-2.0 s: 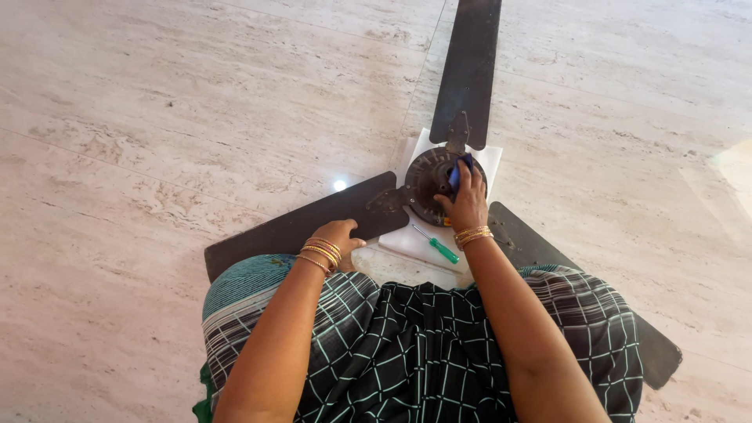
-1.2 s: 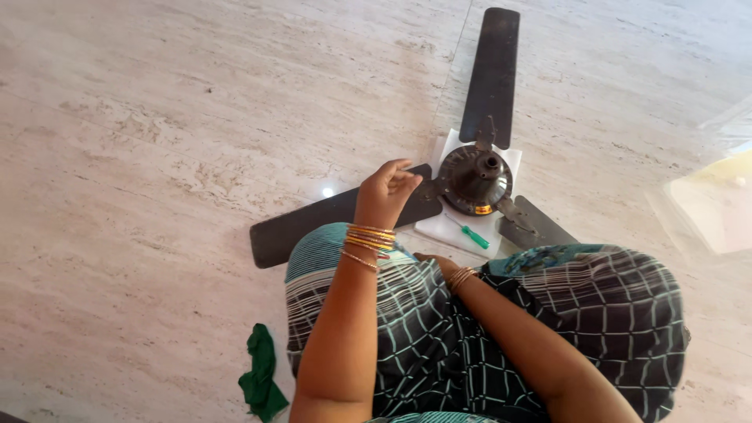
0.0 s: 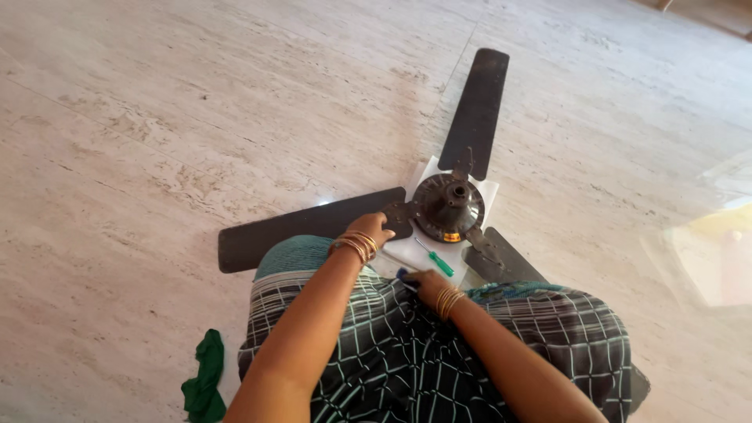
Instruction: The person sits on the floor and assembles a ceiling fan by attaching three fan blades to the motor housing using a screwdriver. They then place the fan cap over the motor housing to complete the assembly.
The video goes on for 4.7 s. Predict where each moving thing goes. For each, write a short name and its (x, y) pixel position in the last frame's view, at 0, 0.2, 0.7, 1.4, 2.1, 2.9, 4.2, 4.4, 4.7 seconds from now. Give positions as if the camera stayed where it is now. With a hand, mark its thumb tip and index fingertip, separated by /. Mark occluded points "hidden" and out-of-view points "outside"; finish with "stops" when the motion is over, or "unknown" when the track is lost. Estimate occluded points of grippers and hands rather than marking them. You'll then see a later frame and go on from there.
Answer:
small blue cloth: (404, 275) (452, 233) (441, 215) (455, 213) (462, 203) (414, 194) (466, 204) (451, 180) (454, 184)
left hand: (394, 232)/(383, 219) (393, 238)/(383, 225) (420, 251)/(413, 236) (418, 235)/(412, 217) (418, 239)/(411, 222) (413, 225)/(407, 207) (418, 230)/(411, 210) stops
right hand: (422, 284)/(405, 274) (464, 241)/(455, 235) (447, 227)/(441, 218) (445, 221)/(455, 210) (462, 214)/(461, 199) (406, 209)/(420, 206) (469, 198)/(469, 195) (435, 201)/(450, 186) (443, 195)/(454, 187)

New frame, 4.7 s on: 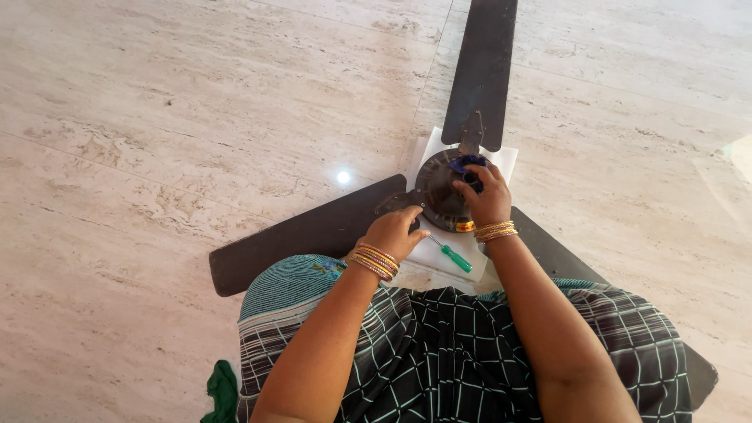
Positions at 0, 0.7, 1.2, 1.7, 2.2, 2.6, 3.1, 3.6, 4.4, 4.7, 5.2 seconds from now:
dark brown bell-shaped fan cap: (454, 184) (421, 224) (444, 292) (454, 311) (445, 292) (441, 292) (438, 287) (439, 281) (435, 270) (423, 264) (424, 266)
small blue cloth: (469, 166) (449, 278) (480, 306) hidden hidden hidden hidden hidden hidden (417, 295) (424, 320)
left hand: (428, 234)/(418, 208) (401, 247)/(412, 201) (441, 326)/(441, 248) (432, 280)/(408, 211) (418, 246)/(431, 245) (414, 243)/(428, 245) (407, 242)/(420, 242) (406, 241)/(419, 239) (409, 246)/(413, 232) (393, 237)/(401, 227) (392, 238)/(397, 226)
right hand: (455, 182)/(469, 168) (467, 283)/(460, 282) (502, 328)/(491, 292) (447, 342)/(438, 294) (413, 340)/(416, 297) (417, 327)/(409, 297) (414, 336)/(412, 294) (424, 329)/(421, 294) (412, 328)/(420, 287) (444, 320)/(426, 290) (436, 341)/(418, 313)

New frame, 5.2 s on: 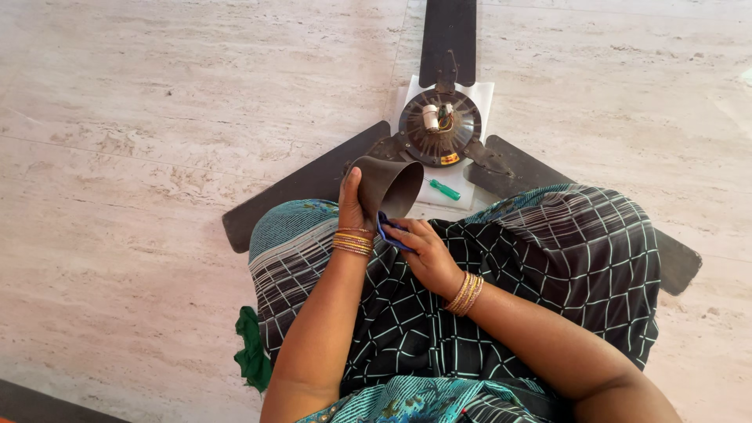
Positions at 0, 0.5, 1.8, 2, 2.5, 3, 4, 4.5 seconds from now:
dark brown bell-shaped fan cap: (387, 189) (391, 190) (405, 202) (409, 211) (408, 213) (410, 213) (408, 197) (404, 202)
small blue cloth: (391, 233) (417, 196) hidden hidden hidden hidden hidden hidden
left hand: (356, 171)/(362, 165) (362, 172)/(367, 166) (381, 188)/(385, 178) (389, 190)/(389, 180) (388, 192)/(389, 180) (395, 197)/(384, 181) (392, 195)/(376, 170) (394, 201)/(383, 170)
right hand: (406, 251)/(384, 226) (429, 215)/(421, 193) (402, 245)/(394, 217) (395, 262)/(387, 229) (394, 262)/(382, 225) (396, 261)/(387, 229) (398, 244)/(390, 222) (410, 233)/(400, 219)

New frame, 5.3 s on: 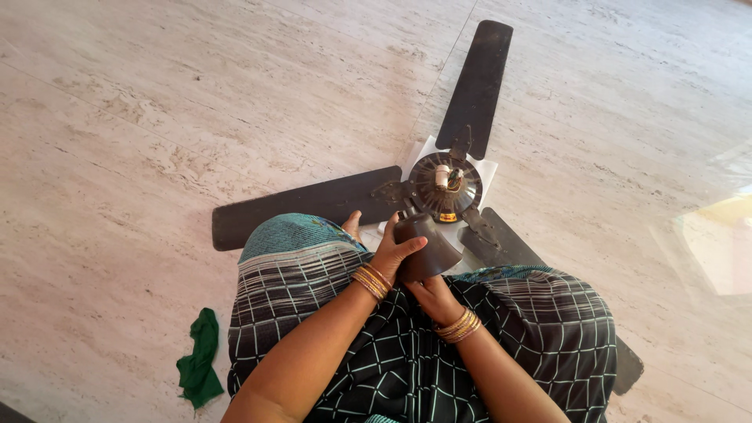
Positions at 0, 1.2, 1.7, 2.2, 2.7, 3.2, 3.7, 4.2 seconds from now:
dark brown bell-shaped fan cap: (427, 247) (414, 240) (429, 269) (414, 264) (426, 273) (424, 258) (423, 269) (438, 245)
small blue cloth: hidden (451, 248) (443, 251) (436, 254) (454, 259) (445, 257) (438, 254) (479, 243)
left hand: (422, 241)/(408, 210) (415, 233)/(391, 214) (431, 260)/(423, 227) (421, 247)/(409, 229) (419, 239)/(420, 238) (439, 263)/(427, 238) (439, 269)/(430, 238) (423, 237)/(430, 235)
right hand: (407, 280)/(402, 262) (445, 266)/(444, 241) (450, 247)/(432, 249) (409, 291)/(437, 237) (423, 274)/(441, 242) (420, 271)/(439, 229) (416, 276)/(432, 242) (450, 252)/(472, 225)

